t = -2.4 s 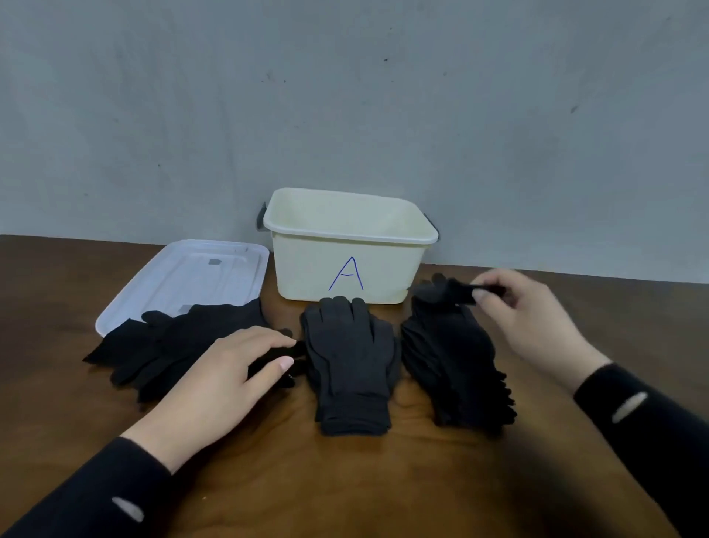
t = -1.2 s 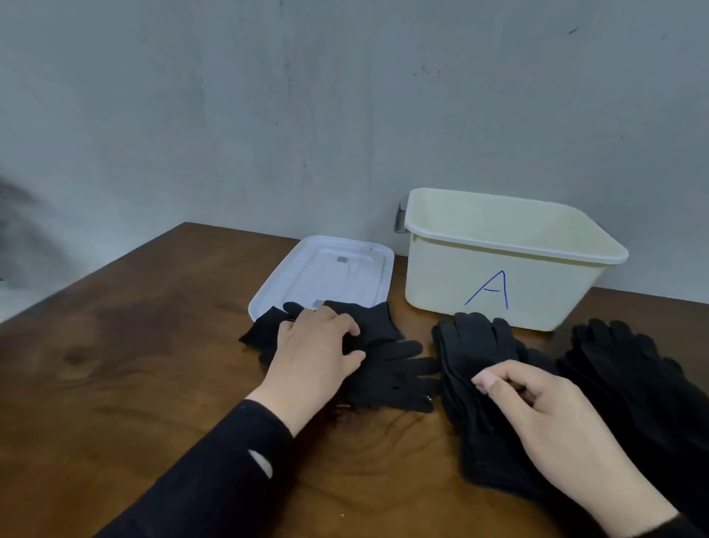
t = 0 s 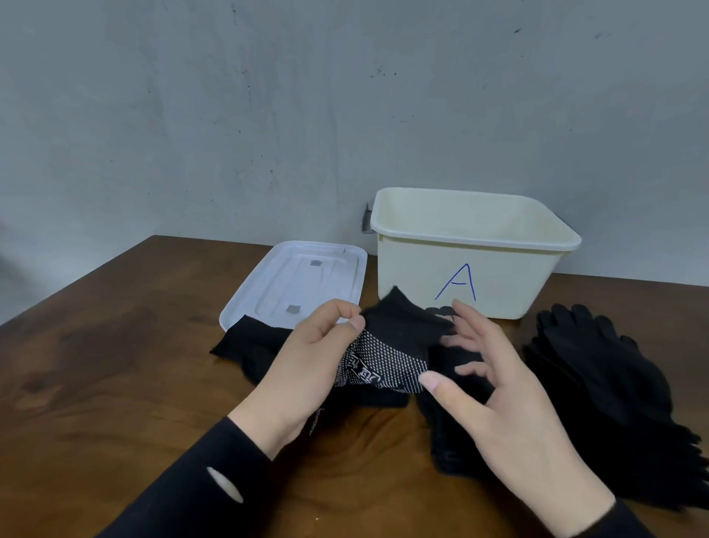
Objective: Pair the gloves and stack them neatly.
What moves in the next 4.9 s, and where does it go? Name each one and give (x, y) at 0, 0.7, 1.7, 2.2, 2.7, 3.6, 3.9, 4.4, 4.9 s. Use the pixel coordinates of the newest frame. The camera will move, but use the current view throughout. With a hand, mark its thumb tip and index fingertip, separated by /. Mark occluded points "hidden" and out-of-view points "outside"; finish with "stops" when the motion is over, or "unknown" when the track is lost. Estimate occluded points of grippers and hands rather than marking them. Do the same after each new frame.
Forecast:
black glove with dotted palm: (382, 346) (446, 318) (468, 375) (462, 371) stops
black glove with dotted palm: (360, 394) (360, 394) (360, 394) (360, 394) (333, 373) (330, 345) (334, 353) (425, 352) (638, 333)
left hand: (360, 316)/(370, 330) (368, 325)/(359, 355) (348, 315)/(353, 340) (286, 305)/(299, 301) (319, 349)/(304, 336) (307, 305)/(302, 311) (340, 303)/(336, 298) (387, 326)/(396, 308) (380, 340)/(385, 330)
right hand: (431, 384)/(448, 302) (502, 250)/(499, 245) (479, 454)/(464, 434) (450, 359)/(438, 376) (452, 366)/(440, 380) (448, 363)/(438, 378) (405, 369)/(407, 327) (455, 335)/(433, 320) (662, 215)/(647, 252)

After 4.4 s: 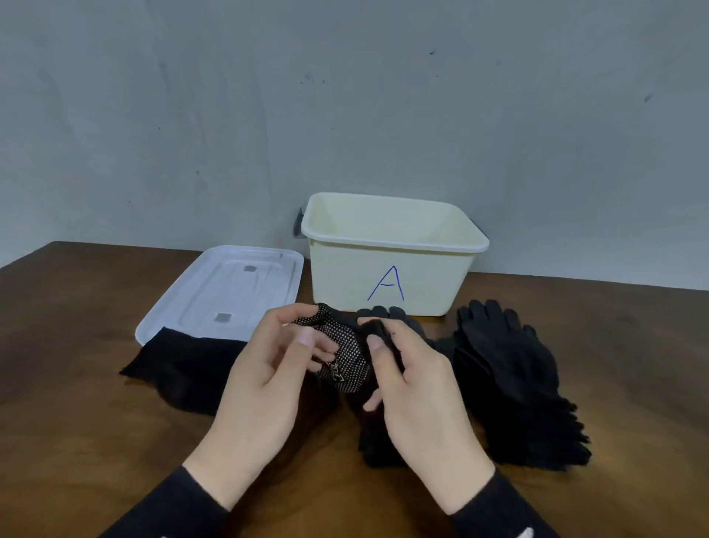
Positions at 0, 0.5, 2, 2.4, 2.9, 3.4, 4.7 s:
black glove with dotted palm: (343, 353) (521, 323) (523, 354) stops
black glove with dotted palm: (194, 369) (194, 369) (194, 369) (194, 369) (206, 372) (218, 351) (370, 364)
left hand: (311, 329)/(321, 312) (309, 344)/(314, 333) (174, 327)/(158, 311) (175, 331)/(155, 327) (170, 331)/(174, 320) (188, 306)/(193, 288) (336, 346)/(352, 353)
right hand: (376, 334)/(357, 321) (537, 222)/(527, 254) (375, 374)/(359, 385) (370, 376)/(357, 390) (371, 377)/(357, 393) (371, 373)/(356, 381) (398, 285)/(390, 303)

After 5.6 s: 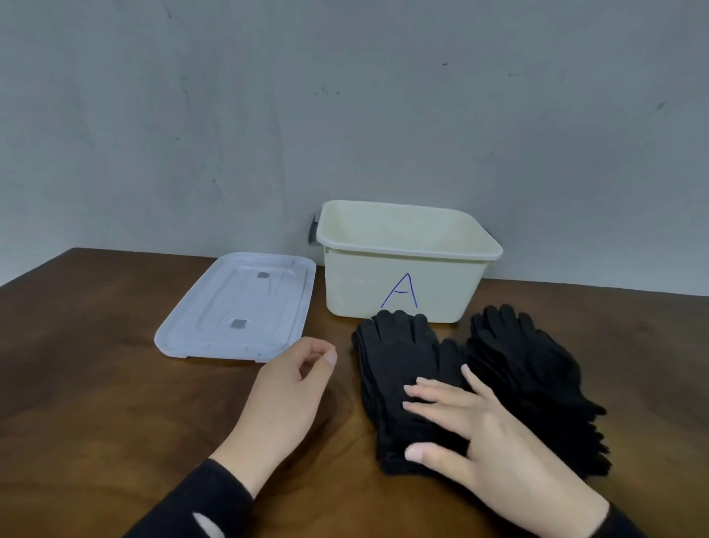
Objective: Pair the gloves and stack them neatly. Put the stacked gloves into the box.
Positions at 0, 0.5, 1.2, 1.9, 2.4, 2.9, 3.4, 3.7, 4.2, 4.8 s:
black glove with dotted palm: (534, 364) (534, 364) (534, 364) (534, 364) (534, 364) (535, 368) (542, 340) (544, 354) (438, 309) (406, 432)
black glove with dotted palm: (410, 375) (410, 376) (359, 361) (304, 369) (310, 362) stops
stack of black gloves: (408, 394) (432, 395) (371, 381) (304, 383) stops
left hand: (329, 350)/(338, 351) (389, 356)/(372, 324) (338, 359)/(332, 305) (281, 357)/(275, 315) (342, 393)/(333, 403) (348, 408)/(335, 410) (343, 405)/(331, 409) (346, 416)/(334, 404) (335, 428)/(338, 399) (317, 376)/(314, 384)
right hand: (410, 440)/(395, 399) (430, 400)/(407, 368) (374, 403)/(354, 376) (448, 355)/(429, 339) (567, 425)/(548, 401) (553, 389)/(550, 395) (564, 328)/(563, 327) (574, 279)/(563, 265) (457, 301)/(451, 303) (392, 447)/(391, 442)

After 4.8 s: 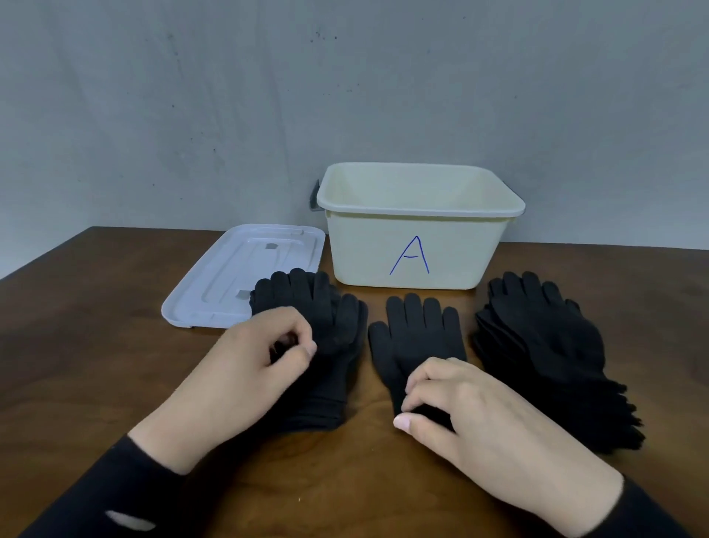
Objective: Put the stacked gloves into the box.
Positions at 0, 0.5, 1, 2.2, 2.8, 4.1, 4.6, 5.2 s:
black glove with dotted palm: (419, 349) (419, 349) (419, 349) (419, 349) (419, 349) (426, 399) (424, 385) (423, 391)
black glove with dotted palm: (311, 331) (300, 308) (428, 334) (427, 345) (426, 350) (424, 354) stops
left hand: (313, 343)/(310, 351) (272, 285)/(287, 299) (393, 343)/(414, 329) (347, 327)/(333, 350) (379, 406)/(409, 388) (413, 400)/(413, 404) (412, 382)/(417, 330) (401, 419)/(414, 398)
right hand: (392, 416)/(395, 411) (404, 376)/(393, 350) (452, 330)/(420, 320) (434, 415)/(416, 391) (420, 418)/(405, 400) (445, 413)/(431, 403) (445, 393)/(446, 385) (442, 423)/(425, 389)

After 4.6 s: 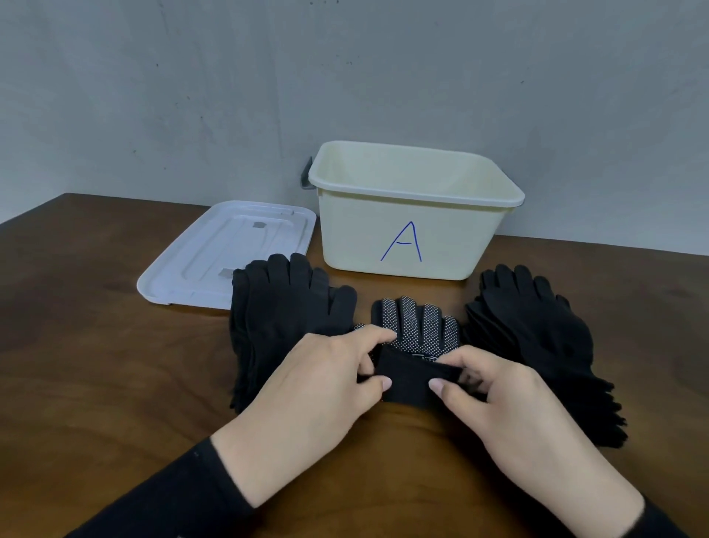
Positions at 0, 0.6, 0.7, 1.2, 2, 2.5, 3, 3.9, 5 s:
black glove with dotted palm: (410, 375) (408, 381) (408, 382) (410, 388) (409, 378) (414, 373) (416, 366) (416, 382) (398, 148)
black glove with dotted palm: (413, 344) (410, 347) (410, 347) (409, 356) (410, 360) (413, 356) (415, 354) (417, 382) (398, 148)
left hand: (397, 371)/(406, 318) (384, 408)/(398, 387) (384, 410)/(397, 381) (396, 380)/(411, 364) (372, 367)/(377, 363) (395, 405)/(397, 383) (386, 373)/(398, 368) (404, 345)/(390, 311) (253, 251)/(259, 291)
right hand: (431, 383)/(432, 376) (425, 414)/(410, 379) (426, 424)/(409, 366) (434, 399)/(416, 381) (440, 371)/(425, 356) (436, 403)/(417, 367) (437, 384)/(414, 357) (432, 374)/(410, 335) (418, 144)/(403, 134)

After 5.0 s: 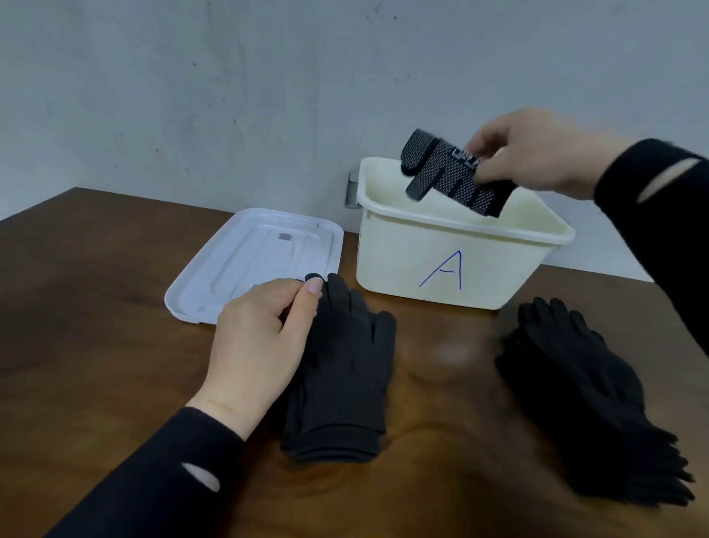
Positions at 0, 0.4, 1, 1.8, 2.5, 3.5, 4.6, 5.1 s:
black glove with dotted palm: (593, 377) (593, 377) (593, 377) (593, 377) (587, 373) (559, 392) (455, 372) (455, 372)
black glove with dotted palm: (346, 361) (346, 361) (346, 361) (346, 361) (346, 361) (346, 361) (346, 361) (360, 357)
left hand: (311, 279)/(310, 321) (316, 282)/(314, 320) (319, 284)/(318, 315) (393, 382)/(360, 386) (400, 394)/(364, 391) (391, 374)/(362, 384) (380, 426)/(358, 415) (376, 337)/(356, 354)

